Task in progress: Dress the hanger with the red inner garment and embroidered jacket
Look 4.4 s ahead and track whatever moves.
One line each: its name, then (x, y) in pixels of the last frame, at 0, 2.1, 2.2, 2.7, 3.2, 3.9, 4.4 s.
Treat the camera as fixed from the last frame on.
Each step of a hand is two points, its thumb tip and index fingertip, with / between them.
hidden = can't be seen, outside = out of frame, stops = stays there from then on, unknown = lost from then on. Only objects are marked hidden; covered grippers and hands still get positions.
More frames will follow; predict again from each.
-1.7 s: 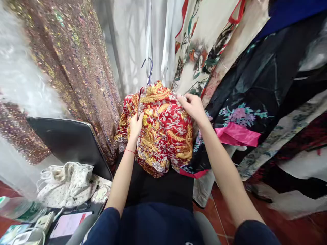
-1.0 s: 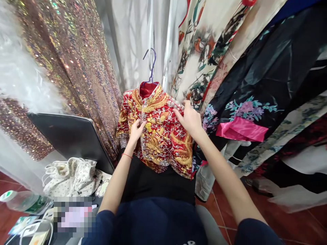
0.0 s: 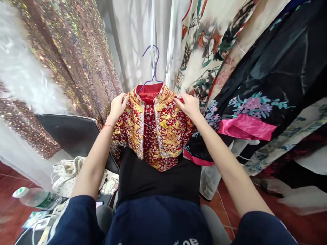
red and gold embroidered jacket: (152, 122) (162, 121) stops
left hand: (128, 95)/(128, 98) (151, 150)/(152, 150) (152, 150)/(153, 151) (152, 152)/(152, 151) (154, 150)/(153, 149) (155, 148)/(155, 146) (155, 147)/(154, 146)
right hand: (174, 98)/(179, 100) (157, 149)/(159, 151) (156, 149)/(158, 151) (155, 151)/(157, 150) (155, 152)/(158, 149) (156, 149)/(160, 146) (156, 149)/(161, 145)

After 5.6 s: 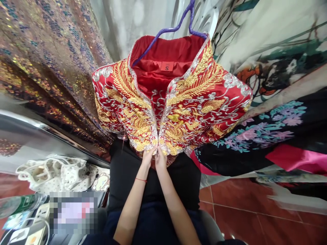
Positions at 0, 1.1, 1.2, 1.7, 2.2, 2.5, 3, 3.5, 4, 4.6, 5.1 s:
left hand: (157, 146)/(153, 143) (153, 150)/(152, 150) (154, 150)/(152, 150) (155, 153)/(150, 158) (156, 147)/(156, 143) (156, 148)/(154, 145) (156, 145)/(154, 143) (155, 143)/(154, 146) (114, 73)/(106, 64) (112, 64)/(106, 80) (107, 71)/(100, 73)
right hand: (158, 146)/(157, 146) (153, 147)/(153, 153) (153, 146)/(152, 152) (157, 141)/(154, 146) (157, 139)/(154, 143) (157, 120)/(154, 127) (159, 94)/(154, 104) (158, 96)/(162, 113) (235, 93)/(228, 83) (226, 96)/(224, 93) (214, 102)/(222, 98)

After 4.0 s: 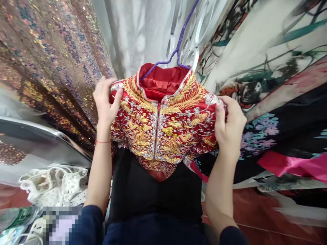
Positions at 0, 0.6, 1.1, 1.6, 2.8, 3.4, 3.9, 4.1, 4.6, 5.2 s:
left hand: (122, 91)/(116, 85) (120, 85)/(115, 96) (116, 90)/(110, 91) (118, 127)/(111, 131) (152, 89)/(144, 90) (151, 95)/(141, 90) (151, 95)/(141, 89) (151, 95)/(141, 91) (154, 132)/(140, 130) (149, 146)/(147, 152)
right hand: (219, 107)/(214, 99) (214, 109)/(213, 106) (205, 114)/(213, 111) (205, 116)/(214, 115) (158, 105)/(154, 116) (155, 142)/(155, 151) (155, 157)/(156, 167) (154, 155)/(154, 165) (154, 150)/(154, 158) (154, 148)/(154, 157)

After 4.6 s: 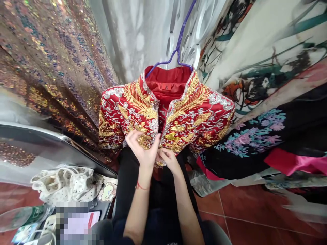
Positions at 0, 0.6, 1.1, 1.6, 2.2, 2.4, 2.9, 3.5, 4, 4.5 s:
red and gold embroidered jacket: (165, 117) (166, 118) (164, 117) (169, 120) (168, 122) (172, 119) (180, 123) (196, 141) (223, 168) outside
red inner garment with silver embroidery: (148, 133) (148, 133) (148, 133) (148, 133) (148, 133) (148, 133) (148, 133) (160, 119) (168, 143) (180, 244)
left hand: (156, 132)/(142, 130) (152, 145)/(150, 151) (151, 151)/(150, 156) (134, 143)/(142, 157) (133, 119)/(107, 106) (112, 91)/(92, 73) (107, 96)/(114, 89) (178, 137)/(167, 114) (186, 151)/(172, 125) unknown
right hand: (157, 149)/(157, 157) (157, 147)/(157, 155) (151, 151)/(154, 159) (154, 150)/(155, 158) (184, 96)/(190, 89) (187, 100)/(190, 96) (186, 99)/(189, 97) (217, 129)/(210, 125) (262, 165)/(248, 160) unknown

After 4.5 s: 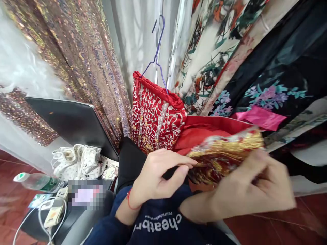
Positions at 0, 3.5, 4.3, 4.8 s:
red and gold embroidered jacket: (222, 153) (157, 139) (71, 122) (85, 120)
right hand: (264, 153)/(243, 151) (171, 130)/(174, 121) (88, 127)/(76, 127) (90, 150)/(82, 143)

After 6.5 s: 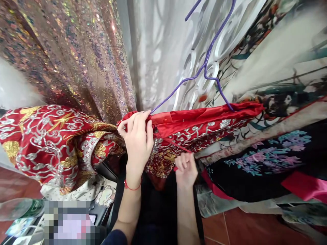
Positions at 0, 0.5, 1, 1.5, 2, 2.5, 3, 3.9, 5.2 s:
red inner garment with silver embroidery: (184, 135) (186, 134) (185, 132) (187, 131) (190, 131) (191, 131) (192, 133) (190, 130) (184, 132)
left hand: (150, 124)/(153, 113) (152, 131)/(153, 111) (142, 137)/(151, 109) (145, 136)/(152, 109) (157, 124)/(154, 109) (156, 117)/(156, 116) (158, 119)/(157, 118) (161, 112)/(153, 116) (148, 119)/(148, 115)
right hand: (192, 155)/(187, 165) (199, 154)/(198, 153) (156, 149)/(156, 136) (169, 157)/(169, 163) (160, 143)/(162, 138) (155, 132)/(154, 134) (158, 139)/(161, 152) (154, 139)/(153, 148) (197, 140)/(204, 138)

